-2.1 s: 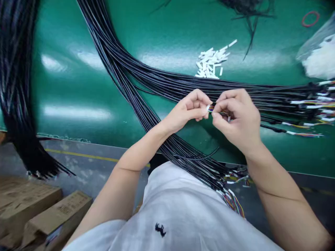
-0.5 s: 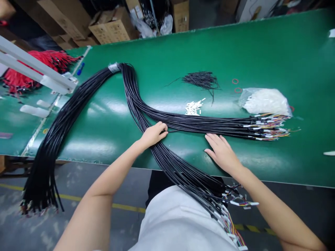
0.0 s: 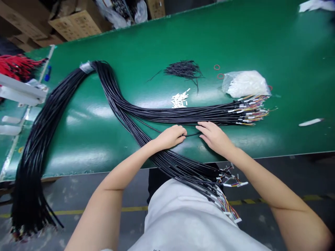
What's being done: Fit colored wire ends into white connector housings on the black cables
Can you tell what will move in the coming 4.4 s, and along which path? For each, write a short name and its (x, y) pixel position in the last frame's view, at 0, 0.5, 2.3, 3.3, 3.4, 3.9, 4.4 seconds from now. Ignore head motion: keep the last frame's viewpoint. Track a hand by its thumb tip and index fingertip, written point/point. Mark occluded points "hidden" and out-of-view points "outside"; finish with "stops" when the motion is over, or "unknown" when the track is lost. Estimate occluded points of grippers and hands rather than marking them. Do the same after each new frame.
black cable with loose colored wire ends: (236, 124) (240, 134) (210, 128) (194, 137) (193, 137) (193, 133) (196, 133)
left hand: (183, 136)/(184, 136) (175, 129)/(178, 129) (167, 152)/(164, 159) (182, 121)/(178, 127) (181, 121)/(179, 126) (173, 100)/(174, 99) (180, 112)/(181, 112)
right hand: (201, 133)/(195, 126) (221, 140)/(212, 127) (199, 113)/(198, 122) (179, 127)/(182, 127) (181, 126)/(183, 127) (183, 122)/(184, 125) (185, 118)/(185, 118)

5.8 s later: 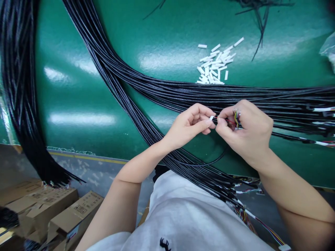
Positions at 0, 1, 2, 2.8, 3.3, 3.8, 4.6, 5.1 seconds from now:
black cable with loose colored wire ends: (230, 139) (228, 132) (228, 132) (230, 146) (228, 145) (227, 150) (229, 147) (227, 150)
white connector housing: (211, 119) (204, 114) (203, 114) hidden hidden (214, 119) (213, 119) (213, 122)
left hand: (218, 121)/(213, 116) (207, 115)/(209, 112) (208, 114)/(209, 113) (221, 116)/(212, 121) (225, 118)/(209, 121) (220, 118)/(214, 120) (218, 120)/(216, 117) (219, 124)/(215, 120)
right hand: (224, 116)/(221, 123) (231, 103)/(231, 107) (232, 104)/(235, 110) (217, 122)/(226, 126) (216, 117)/(220, 124) (219, 119)/(224, 126) (224, 121)/(225, 126) (222, 124)/(221, 128)

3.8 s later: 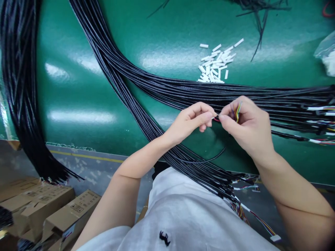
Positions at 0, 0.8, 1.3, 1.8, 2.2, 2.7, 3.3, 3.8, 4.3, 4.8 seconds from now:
black cable with loose colored wire ends: (226, 145) (228, 143) (226, 145) (229, 132) (228, 129) (228, 131) (229, 130) (226, 137) (225, 144) (226, 144)
white connector housing: (214, 116) (213, 115) (213, 119) (208, 114) (207, 112) (207, 112) (207, 112) (209, 114) (211, 115) (213, 116)
left hand: (220, 114)/(213, 116) (217, 116)/(216, 114) (219, 120)/(215, 117) (216, 111)/(212, 112) (212, 109)/(209, 110) (212, 110)/(209, 111) (212, 111)/(209, 112) (217, 114)/(212, 111) (222, 123)/(214, 119) (217, 116)/(214, 115)
right hand: (219, 116)/(223, 122) (223, 118)/(224, 123) (221, 121)/(220, 124) (222, 110)/(221, 112) (227, 103)/(226, 106) (224, 109)/(227, 110) (231, 103)/(237, 106) (218, 121)/(226, 122) (217, 122)/(221, 124) (221, 120)/(222, 125)

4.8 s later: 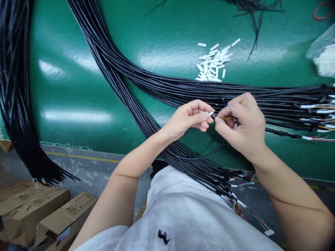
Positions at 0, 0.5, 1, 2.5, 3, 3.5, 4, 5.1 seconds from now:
black cable with loose colored wire ends: (224, 141) (224, 142) (223, 143) (230, 132) (229, 131) (226, 134) (225, 135) (224, 139)
left hand: (215, 113)/(212, 112) (219, 115)/(210, 112) (219, 121)/(211, 115) (218, 112)/(209, 112) (217, 112)/(209, 112) (218, 113)/(210, 113) (219, 113)/(211, 113) (215, 120)/(211, 111)
right hand: (219, 118)/(220, 123) (218, 117)/(219, 122) (216, 118)/(216, 122) (222, 106)/(224, 107) (227, 110)/(238, 111) (230, 119)/(235, 120) (231, 119)/(233, 121) (220, 122)/(223, 120)

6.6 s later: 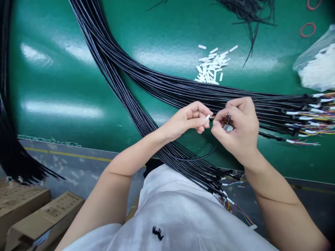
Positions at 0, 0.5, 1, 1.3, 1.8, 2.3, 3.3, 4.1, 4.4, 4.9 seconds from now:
black cable with loose colored wire ends: (225, 129) (225, 129) (225, 129) (218, 133) (219, 130) (219, 130) (217, 127) (219, 132) (217, 133) (216, 143)
white connector housing: (208, 117) (208, 117) (208, 119) (203, 111) (202, 109) (201, 110) (199, 108) (202, 112) (202, 111) (209, 116)
left hand: (213, 119)/(209, 115) (216, 122)/(209, 115) (215, 126)/(208, 117) (209, 114)/(205, 111) (207, 108)/(201, 109) (207, 109)/(202, 110) (204, 105)/(198, 107) (209, 109)/(202, 111) (209, 108)/(202, 110) (214, 114)/(211, 115)
right hand: (217, 120)/(217, 124) (216, 119)/(215, 123) (213, 120)/(212, 123) (213, 118)/(213, 117) (224, 105)/(218, 108) (219, 109)/(224, 111) (219, 109)/(223, 109) (222, 111)/(219, 113) (222, 111)/(224, 112) (214, 127)/(221, 126)

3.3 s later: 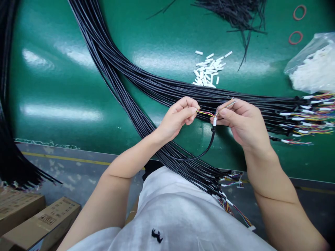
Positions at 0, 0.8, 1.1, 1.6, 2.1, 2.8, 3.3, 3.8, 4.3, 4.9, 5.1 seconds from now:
black cable with loose colored wire ends: (214, 128) (217, 133) (215, 133) (214, 143) (212, 142) (214, 132) (216, 132) (216, 132) (216, 135) (213, 139) (210, 141)
white connector housing: (197, 110) (199, 113) (200, 113) (206, 118) (202, 121) (198, 120) (201, 109) (201, 109) (201, 111) (194, 119) (196, 127)
left hand: (202, 107)/(196, 109) (206, 111)/(199, 113) (206, 110)/(200, 111) (211, 116)/(208, 117) (216, 136)/(215, 115) (214, 128)/(200, 124) (211, 124)/(204, 120) (206, 109)/(199, 111) (205, 110)/(198, 113) (210, 109)/(206, 113) (216, 119)/(206, 117)
right hand: (216, 110)/(220, 111) (219, 113)/(216, 115) (218, 113)/(221, 114) (211, 128)/(218, 127) (210, 127)/(217, 126) (213, 114)/(219, 110) (213, 110)/(220, 106) (217, 110)/(220, 111) (218, 111)/(222, 115) (211, 120)/(214, 121) (205, 123)/(211, 124)

